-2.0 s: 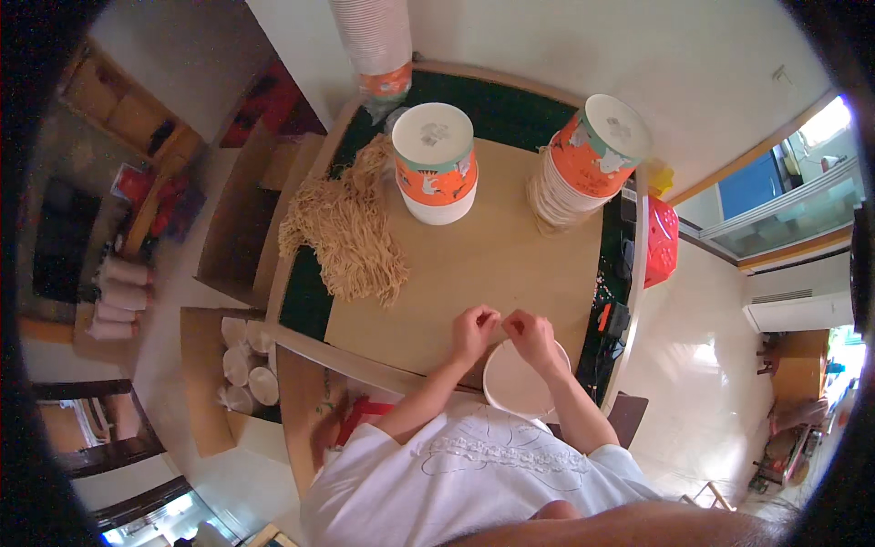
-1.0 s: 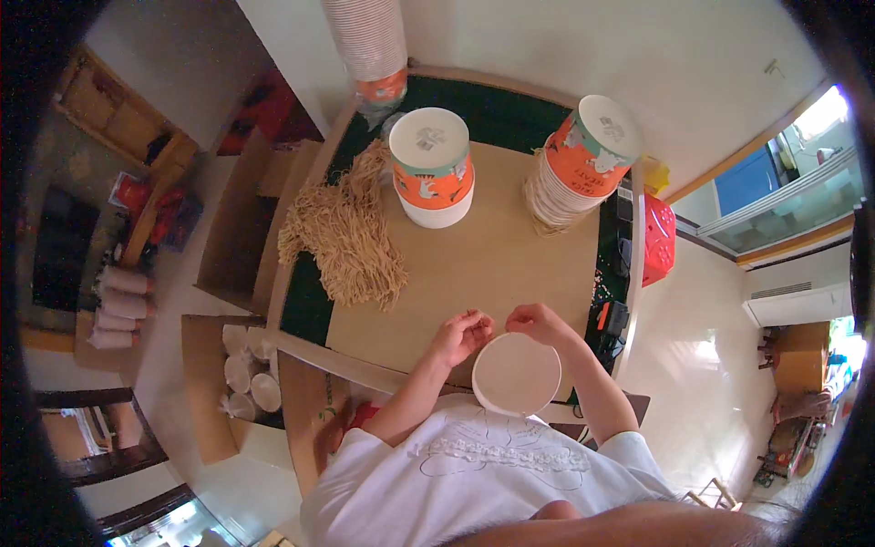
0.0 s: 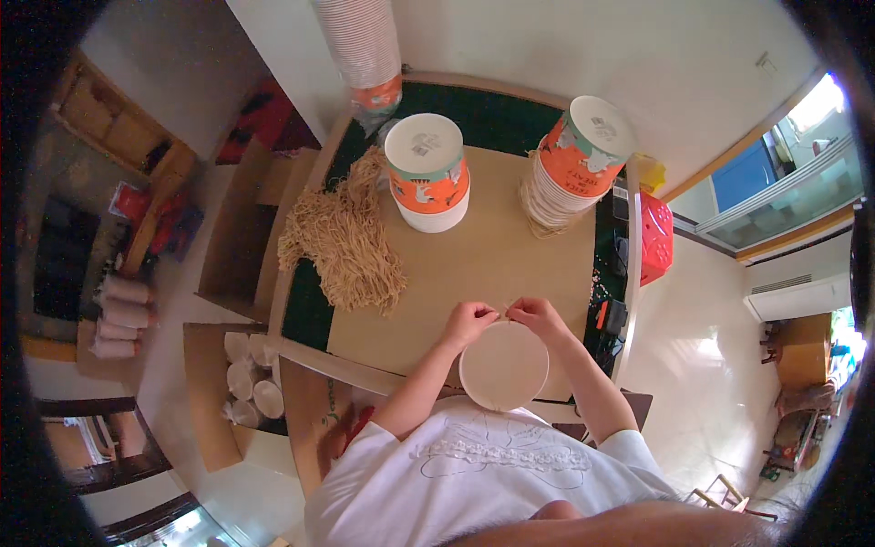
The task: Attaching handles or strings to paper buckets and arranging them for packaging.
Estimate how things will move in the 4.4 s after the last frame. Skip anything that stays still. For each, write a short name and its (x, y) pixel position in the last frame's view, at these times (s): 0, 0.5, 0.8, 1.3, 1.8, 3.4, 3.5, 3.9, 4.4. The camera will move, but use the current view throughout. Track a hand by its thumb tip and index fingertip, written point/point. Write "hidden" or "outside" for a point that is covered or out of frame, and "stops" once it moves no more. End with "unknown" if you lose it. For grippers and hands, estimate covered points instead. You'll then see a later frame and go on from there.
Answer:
orange and teal paper bucket: (505, 365) (504, 372) (506, 376) (506, 375) (505, 377) (500, 370) (499, 373) (513, 354) (542, 314)
left hand: (496, 314)/(495, 314) (501, 319)/(500, 322) (492, 314)/(491, 314) (509, 327)/(508, 328) (504, 323)/(503, 323) (487, 338)/(488, 329) (490, 339)/(493, 331) (506, 343)/(522, 330) (522, 352)/(544, 336)
right hand: (509, 312)/(508, 316) (510, 322)/(507, 328) (513, 327)/(512, 331) (515, 325)/(511, 332) (511, 328)/(512, 336) (539, 345)/(539, 332) (539, 339)/(539, 327) (535, 324)/(533, 311) (583, 299)/(579, 276)

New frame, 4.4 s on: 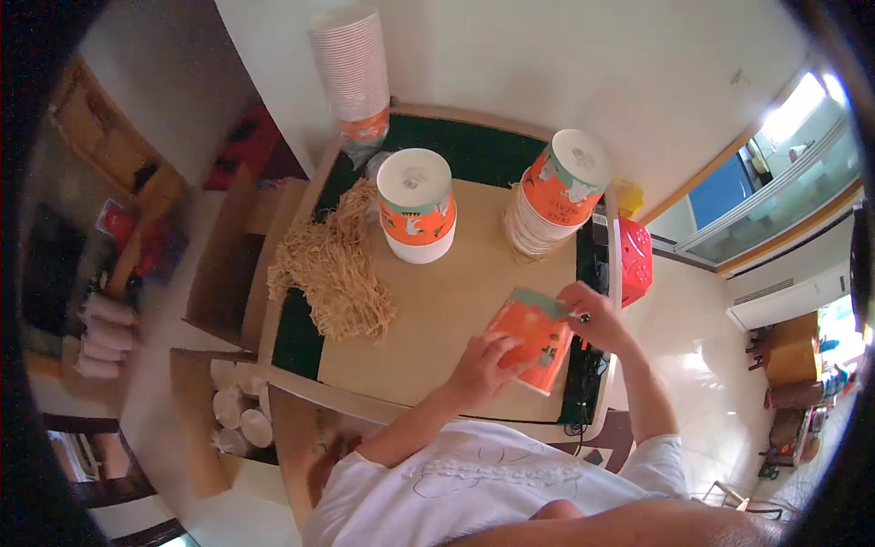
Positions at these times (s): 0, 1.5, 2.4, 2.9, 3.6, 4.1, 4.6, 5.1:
orange and teal paper bucket: (529, 339) (572, 175) stops
orange and teal paper bucket: (416, 197) (416, 197) (416, 197) (407, 205) (405, 228) (457, 360) (476, 360) (471, 361)
left hand: (511, 376)/(532, 359) (517, 188)/(516, 189) (376, 252)/(375, 253) (364, 235)/(364, 235) (361, 234)/(367, 225) (402, 341)/(406, 337) (367, 310)/(365, 315) (369, 322)/(365, 329)
right hand: (568, 323)/(563, 302) (611, 198)/(597, 177) (475, 234)/(473, 228) (453, 222)/(452, 227) (473, 223)/(465, 223) (504, 384)/(497, 380) (517, 375)/(512, 369) (511, 372)/(512, 361)

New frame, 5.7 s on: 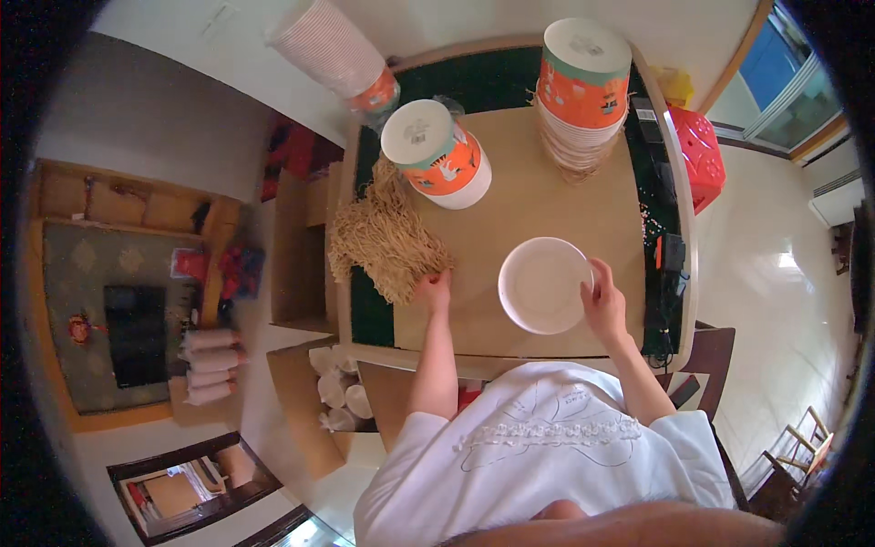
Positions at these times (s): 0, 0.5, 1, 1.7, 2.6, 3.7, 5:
tan twine string: hidden (453, 321) (483, 348) (493, 364) (709, 287) (533, 337) (531, 336)
left hand: (443, 273)/(441, 281) (472, 349)/(471, 350) (492, 381)/(492, 380) (492, 382)/(493, 373) (438, 283)/(417, 269) (525, 337)/(526, 337) (525, 335)/(525, 341)
right hand: (587, 287)/(595, 261) (592, 305)/(594, 287) (511, 373)/(500, 363) (504, 367)/(502, 361) (786, 313)/(782, 302) (542, 344)/(543, 340) (536, 338)/(536, 336)

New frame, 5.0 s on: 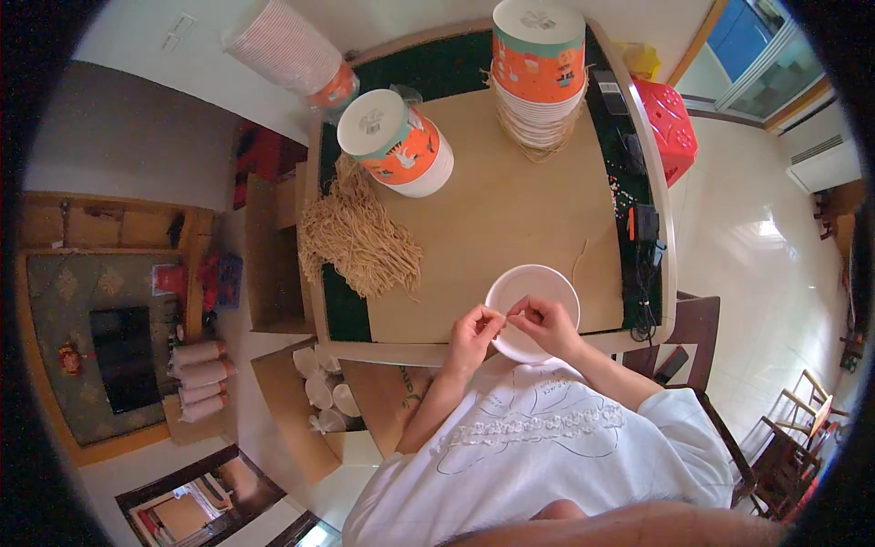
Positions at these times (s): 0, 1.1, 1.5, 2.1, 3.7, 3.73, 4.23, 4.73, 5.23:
orange and teal paper bucket: (533, 312) (540, 305) (539, 306) (546, 306) (557, 315) stops
tan twine string: (507, 317) (497, 298) (494, 298) (501, 295) (538, 261) stops
left hand: (501, 316)/(502, 323) (490, 299)/(491, 287) (485, 300)/(490, 287) (493, 298)/(496, 294) (534, 267)/(535, 269) (532, 267)/(533, 269) (533, 268)/(529, 271) stops
right hand: (512, 318)/(512, 317) (507, 296)/(505, 298) (504, 300)/(502, 301) (507, 296)/(507, 299) (537, 251)/(539, 260) (538, 248)/(539, 257) (534, 251)/(543, 259) (532, 253)/(544, 264) (539, 261)/(541, 263)

